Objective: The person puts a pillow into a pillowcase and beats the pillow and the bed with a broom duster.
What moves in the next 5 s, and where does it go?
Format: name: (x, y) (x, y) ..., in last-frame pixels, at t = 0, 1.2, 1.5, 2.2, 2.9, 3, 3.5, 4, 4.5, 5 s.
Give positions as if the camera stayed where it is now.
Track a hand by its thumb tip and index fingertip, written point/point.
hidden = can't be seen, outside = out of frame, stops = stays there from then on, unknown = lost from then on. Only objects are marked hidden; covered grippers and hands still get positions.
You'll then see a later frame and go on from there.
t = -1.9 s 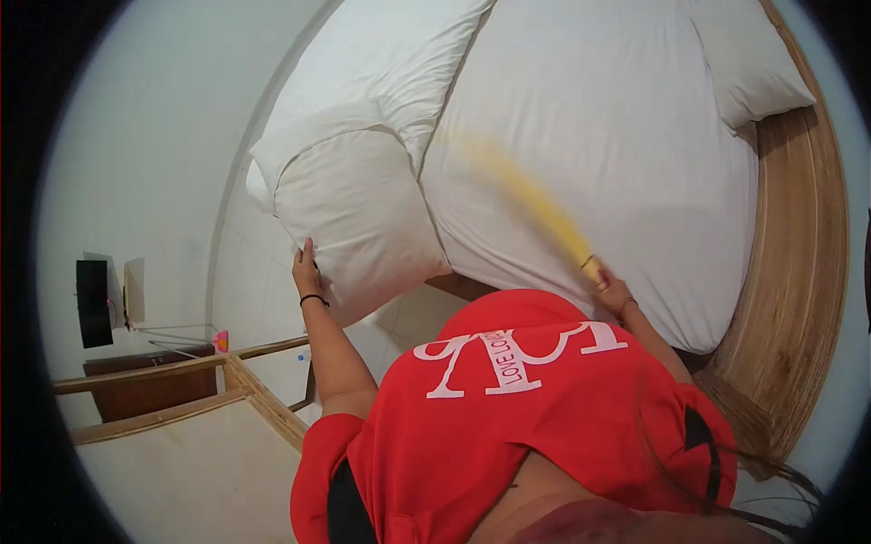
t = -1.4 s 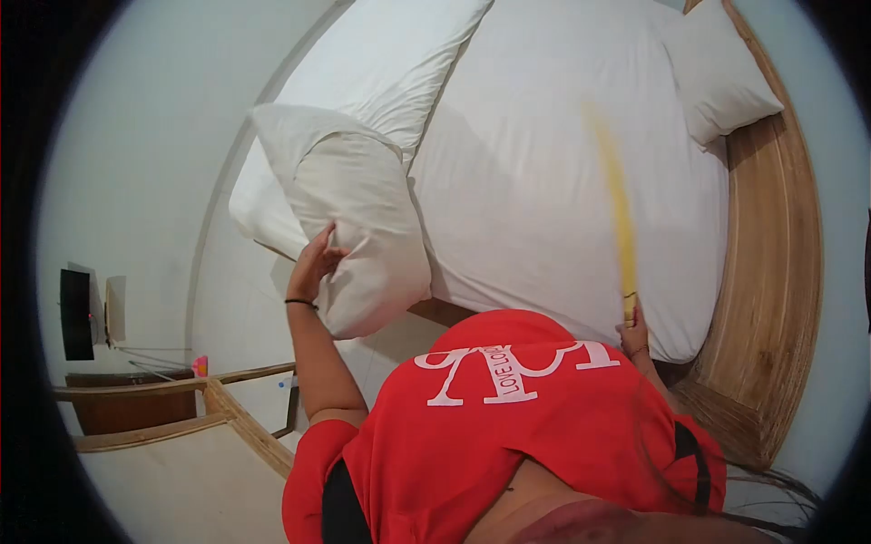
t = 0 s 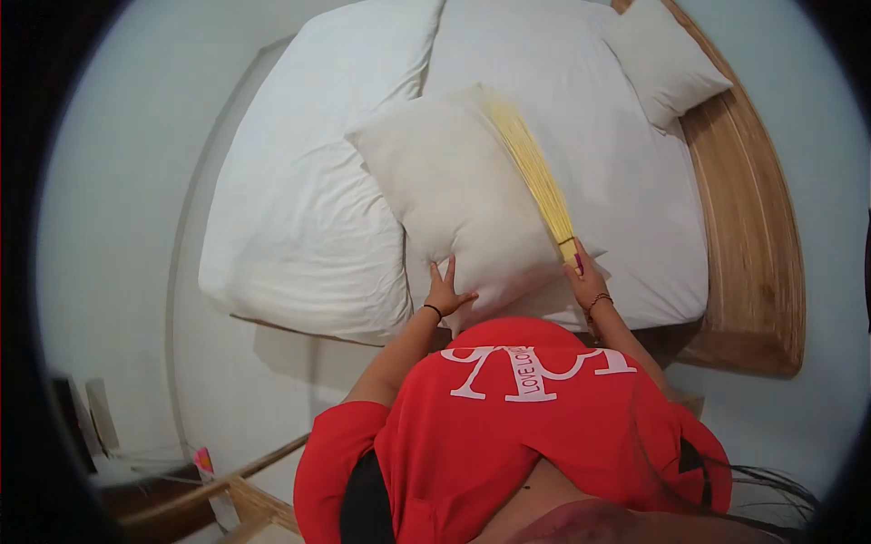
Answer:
white pillow: (463, 197) (470, 205) (467, 206) (472, 200) (542, 177) (541, 183) (559, 223) (532, 198) (525, 208) (522, 212)
yellow stick broom duster: (542, 190) (530, 235) (548, 232) (616, 239) (705, 221) (705, 221) (642, 179) (707, 168) (549, 287) (557, 210)
left hand: (476, 298)/(449, 254) (468, 303)/(449, 256) (469, 302)/(449, 257) (459, 283)/(430, 278) (581, 94)/(562, 90) (522, 99)/(505, 92) (521, 279)/(518, 293) (444, 236)/(432, 224) (419, 287)/(421, 289) (456, 263)/(416, 259)
right hand: (566, 269)/(578, 242) (580, 337)/(596, 313) (583, 342)/(598, 320) (603, 313)/(614, 301) (678, 295)/(683, 286) (681, 292)/(687, 282) (656, 280)/(667, 255) (686, 254)/(701, 233) (622, 322)/(615, 298) (633, 297)/(632, 269)

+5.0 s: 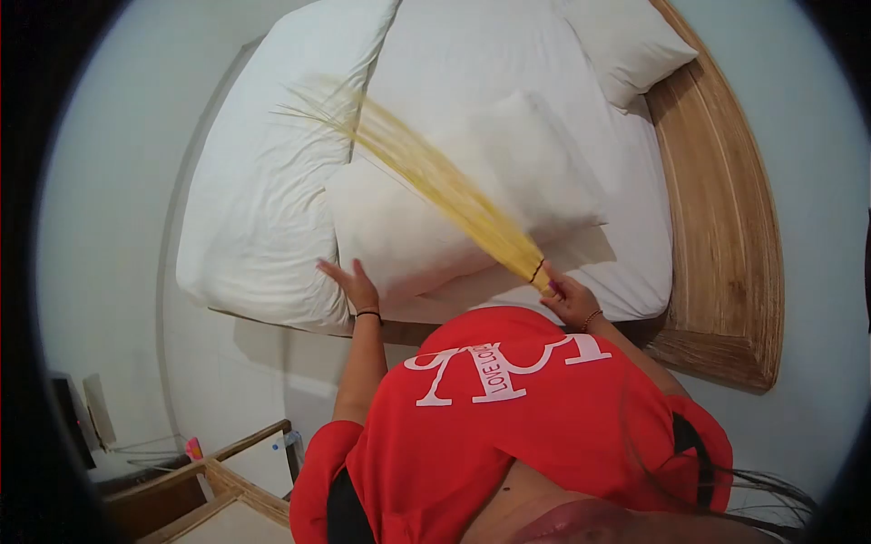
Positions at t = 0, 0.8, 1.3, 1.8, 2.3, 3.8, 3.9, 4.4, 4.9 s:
yellow stick broom duster: (460, 201) (584, 189) (605, 162) (517, 162) (447, 283) (529, 182) (539, 237) (567, 301) (548, 231)
right hand: (550, 295)/(551, 264) (613, 260)/(627, 235) (600, 254)/(613, 231) (569, 270)/(576, 240) (535, 316)/(523, 288) (545, 307)/(572, 281) (541, 323)/(567, 299) (533, 370)/(556, 356) (519, 354)/(548, 335)

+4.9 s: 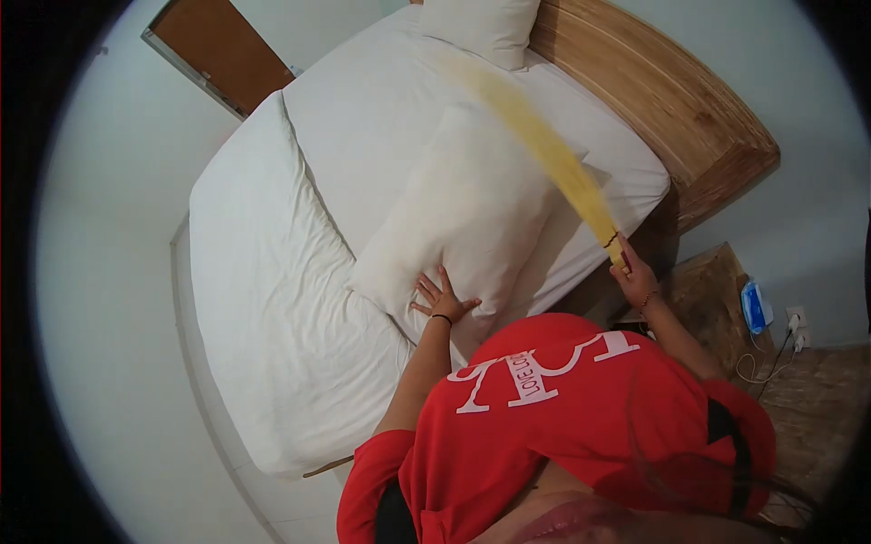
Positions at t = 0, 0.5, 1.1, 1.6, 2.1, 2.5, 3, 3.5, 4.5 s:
yellow stick broom duster: (561, 170) (496, 238) (521, 170) (551, 197) (574, 169) (572, 130) (568, 98) (534, 272) (525, 161)
right hand: (613, 271)/(620, 239) (585, 280)/(580, 246) (596, 262)/(597, 228) (608, 259)/(611, 226) (609, 246)/(611, 212) (622, 215)/(623, 183) (615, 184)/(610, 162) (592, 224)/(567, 216) (619, 222)/(604, 191)

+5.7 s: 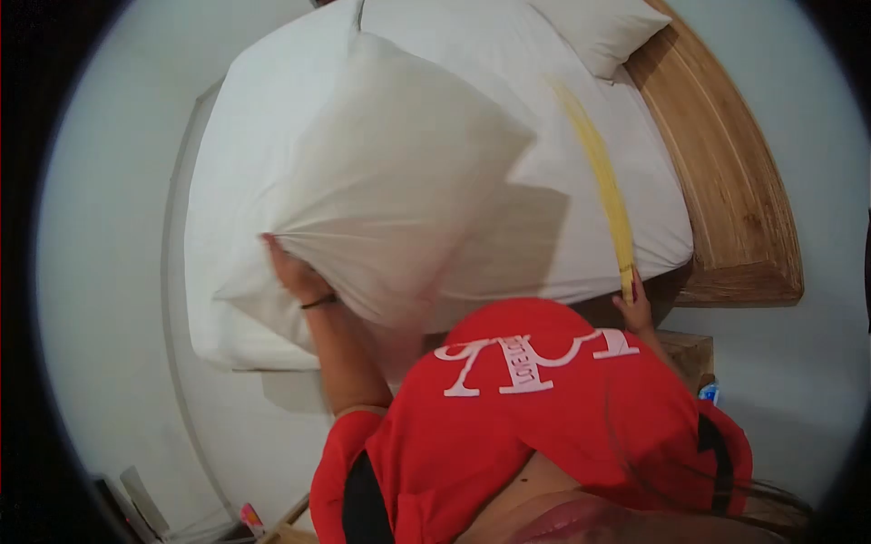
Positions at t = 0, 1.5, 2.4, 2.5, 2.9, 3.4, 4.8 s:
white pillow: (388, 197) (297, 266) stops
yellow stick broom duster: (610, 201) (537, 180) (507, 228) (560, 144) (529, 257) (515, 206) (328, 209)
left hand: (274, 236)/(288, 216) (439, 376)/(405, 380) (453, 372)/(422, 367) (456, 374)/(424, 369) (454, 369)/(422, 364) (446, 362)/(412, 356) (347, 309)/(321, 297)
right hand: (617, 299)/(636, 268) (586, 258)/(577, 242) (586, 253)/(573, 237) (583, 222)/(582, 206) (599, 268)/(587, 252) (588, 250)/(579, 233) (394, 248)/(385, 218)

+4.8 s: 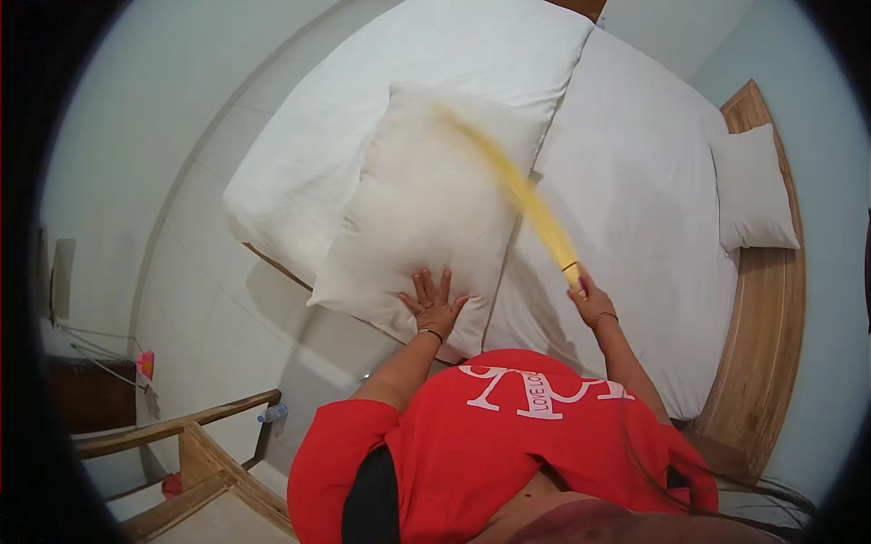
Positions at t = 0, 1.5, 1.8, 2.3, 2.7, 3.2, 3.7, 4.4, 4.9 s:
white pillow: (425, 218) (446, 209) (494, 215) (604, 278) (610, 314) stops
yellow stick broom duster: (533, 211) (631, 271) (664, 290) (718, 301) (672, 308) (662, 308) (698, 285) (676, 283) (683, 272)
left hand: (464, 300)/(446, 271) (358, 215)/(353, 224) (422, 162)/(427, 176) (604, 333)/(602, 334) (549, 383)/(547, 375) (461, 372)/(449, 369) unknown
right hand: (572, 291)/(581, 263) (606, 344)/(628, 328) (630, 353)/(651, 339) (682, 373)/(702, 356) (678, 372)/(691, 351) (667, 379)/(676, 359) (668, 374)/(683, 346) (672, 375)/(689, 349) (683, 348)/(698, 326)

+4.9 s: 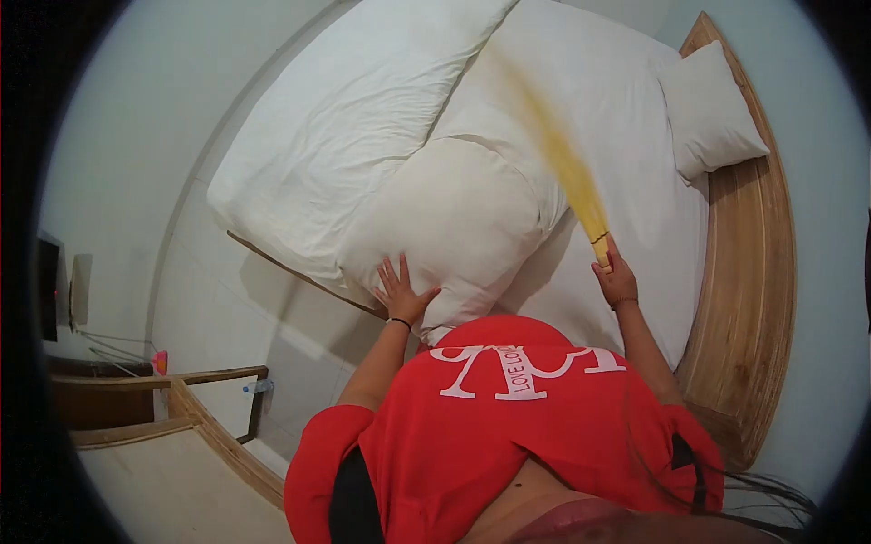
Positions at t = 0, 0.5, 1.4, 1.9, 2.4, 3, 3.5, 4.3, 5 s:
white pillow: (456, 218) (456, 218) (377, 111) (342, 146) (371, 152) (380, 164) (377, 150) (328, 301) (292, 237)
yellow stick broom duster: (572, 174) (623, 232) (615, 241) (525, 161) (538, 230) (572, 240) (639, 287) (525, 241) (638, 236)
left hand: (441, 293)/(401, 255) (429, 285)/(394, 246) (347, 71)/(344, 83) (332, 192)/(327, 167) (357, 227)/(351, 179) (389, 235)/(396, 224) (327, 166)/(338, 168) (228, 300)/(243, 294) (184, 264)/(194, 250)
right hand: (597, 268)/(614, 239) (614, 292)/(632, 274) (561, 306)/(590, 300) (489, 262)/(523, 240) (503, 272)/(531, 259) (529, 305)/(561, 294) (606, 344)/(630, 333) (555, 307)/(562, 290) (581, 286)/(605, 274)

